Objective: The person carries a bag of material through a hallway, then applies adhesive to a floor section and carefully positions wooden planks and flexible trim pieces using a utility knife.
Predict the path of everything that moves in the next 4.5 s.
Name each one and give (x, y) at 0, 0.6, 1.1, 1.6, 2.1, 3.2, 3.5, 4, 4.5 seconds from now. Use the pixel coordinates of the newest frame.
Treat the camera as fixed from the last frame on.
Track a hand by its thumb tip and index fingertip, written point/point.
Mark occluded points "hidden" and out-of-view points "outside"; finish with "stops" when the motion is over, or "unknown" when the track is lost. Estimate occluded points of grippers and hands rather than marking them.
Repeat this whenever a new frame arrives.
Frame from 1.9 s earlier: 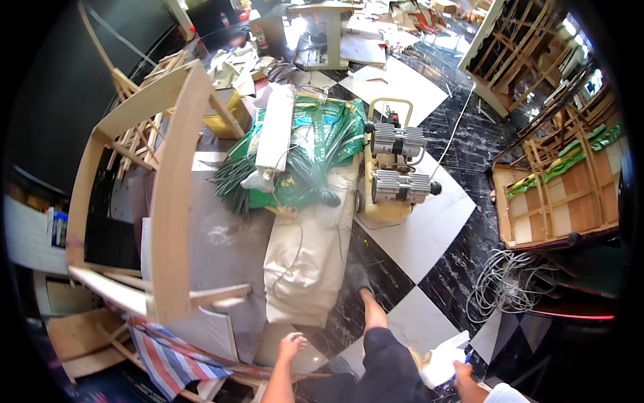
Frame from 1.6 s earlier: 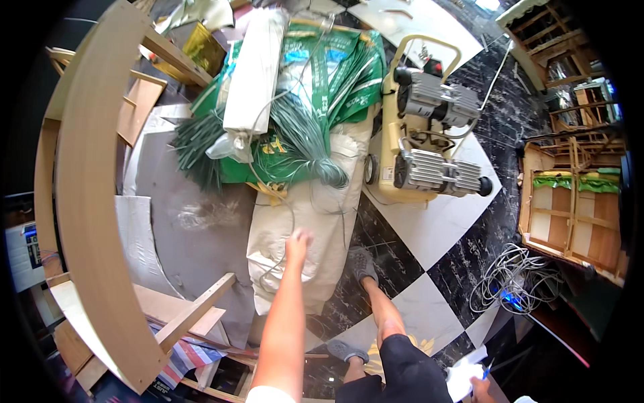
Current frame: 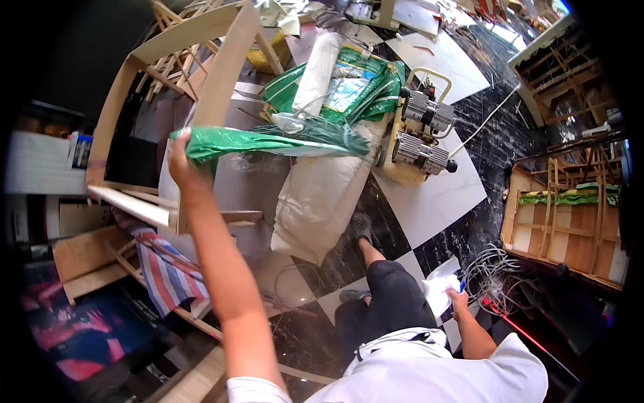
green and white woven sack: (264, 144) (260, 334) (241, 381) (346, 383) (331, 334) (318, 338) (318, 357) (326, 378) outside
white foam sheet scraps: (440, 287) (446, 277) (340, 329) (384, 338) (378, 337) hidden hidden hidden hidden
blue utility knife: (462, 287) (415, 297) (335, 306) (362, 329) (360, 328) hidden hidden hidden (321, 373)
left hand: (203, 135)/(199, 129) (205, 363)/(203, 357) (310, 380)/(307, 380) (392, 356)/(379, 346) (375, 349)/(367, 343) (367, 358)/(353, 350) outside outside outside
right hand: (449, 293)/(450, 288) (459, 278)/(458, 272) (347, 322)/(338, 316) (372, 340)/(373, 328) (369, 339)/(373, 331) (336, 315)/(343, 309) (341, 318)/(347, 312) (336, 328)/(340, 324) (329, 374)/(328, 368)

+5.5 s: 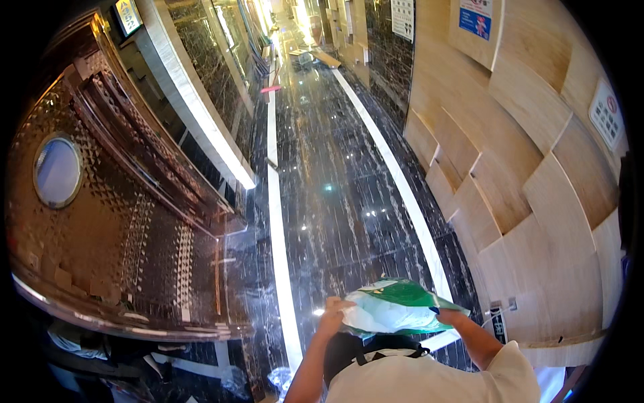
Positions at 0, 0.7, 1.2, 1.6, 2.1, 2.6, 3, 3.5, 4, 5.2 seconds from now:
green and white woven sack: (397, 306) (387, 211) (375, 159) (365, 133) (359, 108) (374, 97) (372, 89) (372, 89) (372, 89) hidden
blue utility knife: (435, 309) (405, 188) (381, 128) (381, 114) (372, 89) (389, 80) (388, 107) (378, 97) (362, 79) hidden
left hand: (341, 316)/(355, 301) (334, 194)/(340, 181) (335, 135)/(336, 126) (338, 104)/(342, 96) (337, 85)/(339, 79) (356, 76)/(355, 73) (335, 96)/(334, 98) (313, 107)/(313, 111) (307, 89)/(307, 91) (289, 12)/(291, 11)
right hand: (436, 317)/(439, 311) (419, 199)/(418, 195) (386, 131)/(388, 131) (373, 113)/(387, 115) (370, 91)/(372, 89) (387, 80)/(389, 79) (386, 107)/(387, 110) (377, 98)/(376, 98) (359, 81)/(360, 81) (332, 64)/(332, 64)

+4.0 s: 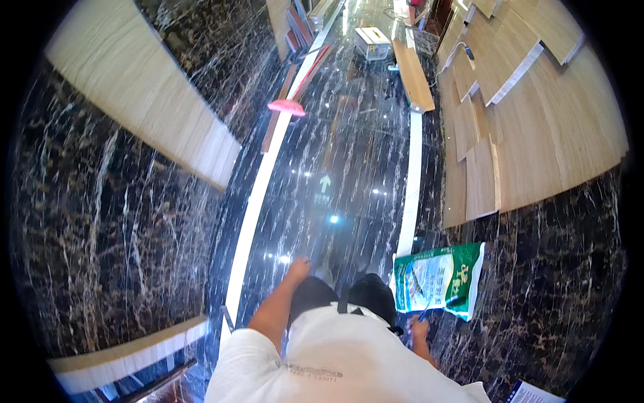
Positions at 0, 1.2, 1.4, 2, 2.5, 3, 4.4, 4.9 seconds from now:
blue utility knife: (423, 315) hidden hidden (409, 60) (396, 51) hidden (377, 23) (371, 16)
left hand: (309, 267)/(308, 264) outside outside outside outside outside (323, 16)/(323, 17) (318, 18)/(319, 20)
right hand: (414, 317)/(415, 317) (417, 154)/(416, 155) (414, 142)/(413, 143) (405, 61)/(405, 63) (392, 52)/(391, 53) (379, 42)/(380, 44) (375, 23)/(375, 25) (369, 15)/(370, 18)

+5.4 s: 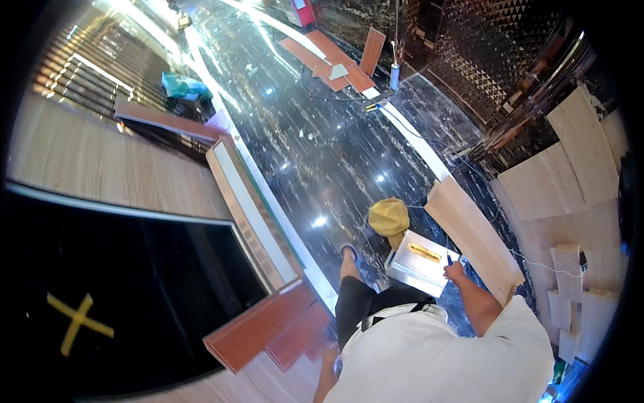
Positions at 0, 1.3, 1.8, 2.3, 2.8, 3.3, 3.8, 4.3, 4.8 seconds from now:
blue utility knife: (449, 259) (470, 290) (438, 326) (379, 323) (353, 320) (386, 329) (381, 335) (389, 362) (412, 377)
red broom: (373, 340) (373, 340) (373, 340) (373, 340) (404, 345) (425, 347) (418, 348) (414, 363) (414, 363)
narrow wooden plank strips: (351, 315) (351, 315) (351, 315) (351, 315) (351, 313) (396, 335) (391, 337) (395, 363) (406, 368)
left hand: (334, 346)/(337, 345) (399, 381)/(401, 380) (407, 388)/(406, 386) (401, 369)/(398, 367) (401, 365)/(400, 365) (422, 359)/(420, 358) (415, 363)/(411, 362) (475, 356)/(477, 353) (505, 345)/(505, 341)
right hand: (444, 268)/(444, 270) (467, 298)/(469, 298) (439, 331)/(443, 326) (381, 320)/(377, 319) (355, 318)/(347, 320) (385, 326)/(377, 331) (380, 332)/(373, 335) (392, 361)/(380, 362) (427, 376)/(411, 373)

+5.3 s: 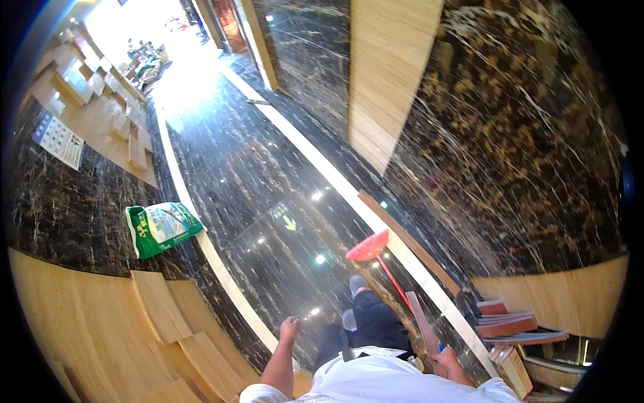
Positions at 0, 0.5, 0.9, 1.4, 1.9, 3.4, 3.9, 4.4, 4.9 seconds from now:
blue utility knife: (441, 349) (373, 241) (313, 156) (268, 135) (242, 86) hidden hidden hidden hidden
narrow wooden plank strips: (425, 330) (362, 230) (297, 155) (252, 134) (233, 89) (220, 52) (218, 44) hidden hidden
patterned copper door: (229, 25) (229, 25) (229, 25) (229, 25) (229, 25) outside outside outside outside
left hand: (299, 321)/(300, 319) (250, 288)/(252, 287) (226, 252)/(228, 251) (169, 160)/(170, 160) (182, 150)/(184, 152) outside outside outside outside
right hand: (431, 358)/(443, 356) (373, 252)/(389, 248) (304, 168)/(322, 165) (254, 141)/(271, 144) (231, 90)/(243, 93) (210, 54)/(210, 60) (211, 45)/(207, 48) (223, 41)/(220, 44) (235, 32)/(231, 35)

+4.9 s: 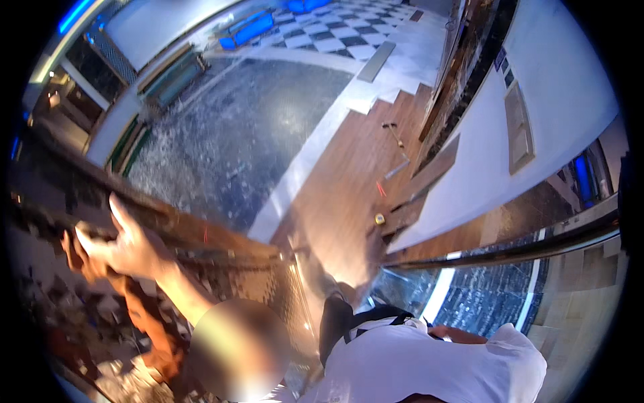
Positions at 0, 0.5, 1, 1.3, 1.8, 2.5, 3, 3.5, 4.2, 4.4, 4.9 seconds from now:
blue utility knife: hidden hidden hidden (389, 177) (378, 128) (394, 56) (391, 46) (402, 37) (413, 21) (409, 15) (413, 12)
narrow wooden plank strips: hidden hidden (368, 186) (379, 171) (374, 118) (389, 55) (389, 46) (400, 37) (411, 21) (407, 15) (412, 12)
left hand: (113, 194)/(81, 222) (90, 217)/(69, 227) (256, 103)/(255, 101) (288, 158)/(285, 158) (309, 54)/(307, 55) (303, 77)/(302, 81) (327, 30)/(327, 32) (344, 23)/(344, 24) (359, 16)/(359, 18) (364, 10)/(364, 11) (377, 2)/(378, 3)
right hand: (422, 332)/(426, 338) (396, 286)/(399, 295) (382, 210)/(377, 221) (378, 174)/(385, 187) (371, 125)/(370, 134) (388, 53)/(388, 59) (385, 43)/(390, 49) (396, 34)/(399, 40) (408, 19)/(413, 23) (404, 13)/(408, 17) (410, 10)/(413, 13)

